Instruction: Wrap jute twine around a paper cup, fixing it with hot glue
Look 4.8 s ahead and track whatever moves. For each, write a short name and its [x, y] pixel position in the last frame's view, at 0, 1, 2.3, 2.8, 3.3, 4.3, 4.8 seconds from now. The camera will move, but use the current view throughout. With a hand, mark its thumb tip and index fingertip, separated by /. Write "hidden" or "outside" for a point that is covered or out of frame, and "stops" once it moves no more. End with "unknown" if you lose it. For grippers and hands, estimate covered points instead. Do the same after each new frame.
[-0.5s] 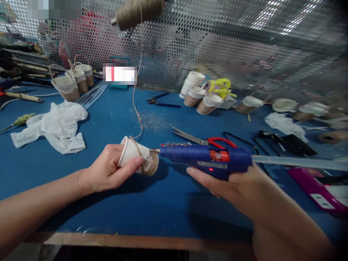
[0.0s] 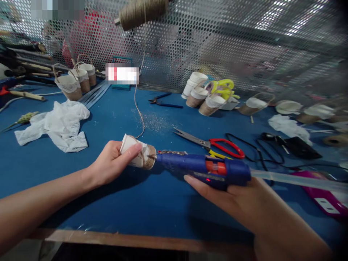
blue hot glue gun: [207, 170] [211, 166] [201, 172] [207, 162] [206, 161] [203, 159] [207, 125]
left hand: [142, 145]/[143, 160] [141, 153]/[128, 171] [141, 141]/[141, 157] [141, 150]/[133, 168] [142, 150]/[134, 168] [143, 149]/[133, 168] [142, 153]/[133, 171]

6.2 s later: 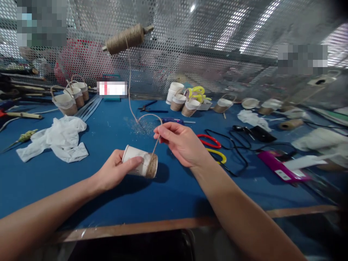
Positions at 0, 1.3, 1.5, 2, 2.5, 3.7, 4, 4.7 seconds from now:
white paper cup partly wrapped in twine: [140, 162] [140, 166] [139, 165] [128, 146] [132, 148] [136, 150] [134, 151] [141, 162]
strand of jute twine: [140, 118] [134, 129] [134, 130] [127, 116] stops
left hand: [143, 158]/[142, 168] [141, 166]/[134, 183] [140, 164]/[136, 180] [129, 135]/[130, 141] [134, 139]/[137, 145] [141, 150]/[143, 148] [139, 149]/[141, 151] [141, 163]/[130, 175]
right hand: [158, 129]/[157, 131] [144, 144]/[146, 149] [142, 145]/[144, 151] [149, 135]/[146, 139] [141, 150]/[146, 147] [151, 144]/[153, 150] [150, 142]/[153, 151] [147, 143]/[139, 147]

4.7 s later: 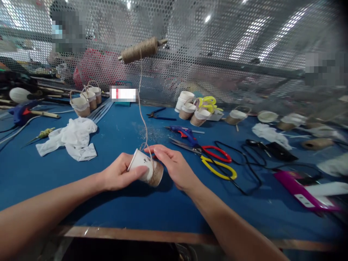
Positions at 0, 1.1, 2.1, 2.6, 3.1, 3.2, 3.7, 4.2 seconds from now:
white paper cup partly wrapped in twine: [146, 168] [155, 198] [155, 199] [144, 169] [143, 160] [144, 161] [143, 163] [139, 162]
strand of jute twine: [144, 123] [146, 132] [147, 128] [136, 125] stops
left hand: [146, 170]/[135, 180] [159, 208]/[141, 216] [161, 207]/[141, 213] [150, 163]/[148, 174] [146, 160]/[149, 168] [147, 161]/[150, 169] [149, 153]/[149, 163] [145, 153]/[143, 163]
right hand: [153, 150]/[145, 153] [147, 128]/[147, 134] [144, 134]/[144, 140] [144, 124]/[144, 126] [179, 129]/[177, 128] [171, 134]/[168, 138] [152, 160]/[150, 150] [187, 133]/[188, 133]

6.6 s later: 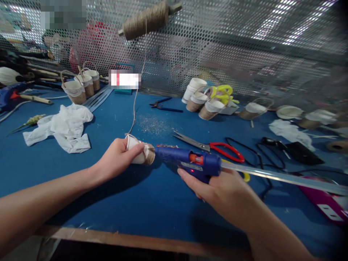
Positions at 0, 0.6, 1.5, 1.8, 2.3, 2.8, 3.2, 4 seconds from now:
blue hot glue gun: hidden [189, 170] [194, 168] [198, 164] [199, 169] [206, 163] [202, 168] [202, 165]
left hand: [145, 144]/[146, 155] [145, 145]/[146, 152] [145, 144]/[146, 152] [145, 147]/[146, 158] [145, 147]/[146, 158] [144, 156]/[141, 167] [144, 148]/[147, 157] [145, 147]/[147, 156]

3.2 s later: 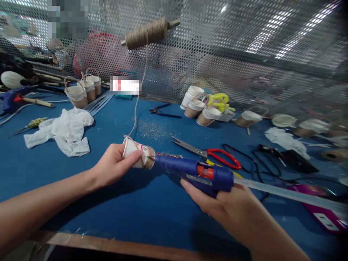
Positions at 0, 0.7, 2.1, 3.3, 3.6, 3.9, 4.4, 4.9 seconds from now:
white paper cup partly wrapped in twine: [139, 154] [139, 155] [138, 155] [140, 158] [140, 158] [139, 158] [141, 163] [142, 168]
blue hot glue gun: [198, 173] [198, 170] [195, 176] [199, 167] [199, 145] [198, 123] [195, 127] [190, 134]
left hand: [142, 152]/[145, 161] [143, 152]/[145, 161] [142, 148]/[142, 158] [142, 158]/[142, 169] [142, 159]/[142, 169] [141, 160]/[141, 169] [143, 167]/[135, 179] [147, 162]/[145, 174]
right hand: [200, 187]/[174, 183] [202, 184]/[175, 180] [186, 184]/[182, 188] [194, 180]/[180, 185] [185, 153]/[187, 164] [191, 128]/[190, 131] [166, 126]/[163, 137] [148, 135]/[144, 138]

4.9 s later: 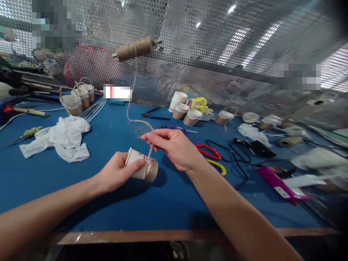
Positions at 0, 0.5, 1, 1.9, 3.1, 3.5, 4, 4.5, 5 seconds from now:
white paper cup partly wrapped in twine: [141, 165] [144, 170] [143, 171] [137, 161] [134, 153] [139, 155] [140, 157] [141, 160] [139, 163]
strand of jute twine: [139, 120] [145, 123] [141, 128] [134, 124] stops
left hand: [145, 160]/[144, 171] [149, 163]/[151, 171] [146, 167]/[149, 175] [142, 149]/[141, 157] [137, 144]/[139, 152] [140, 156]/[147, 156] [146, 158]/[149, 156] [147, 163]/[147, 167] [144, 158]/[143, 168]
right hand: [145, 136]/[142, 139] [153, 137]/[149, 138] [148, 143]/[145, 145] [154, 134]/[149, 144] [144, 159]/[150, 153] [151, 144]/[153, 145] [153, 154]/[157, 153] [154, 155]/[143, 153] [172, 133]/[167, 132]

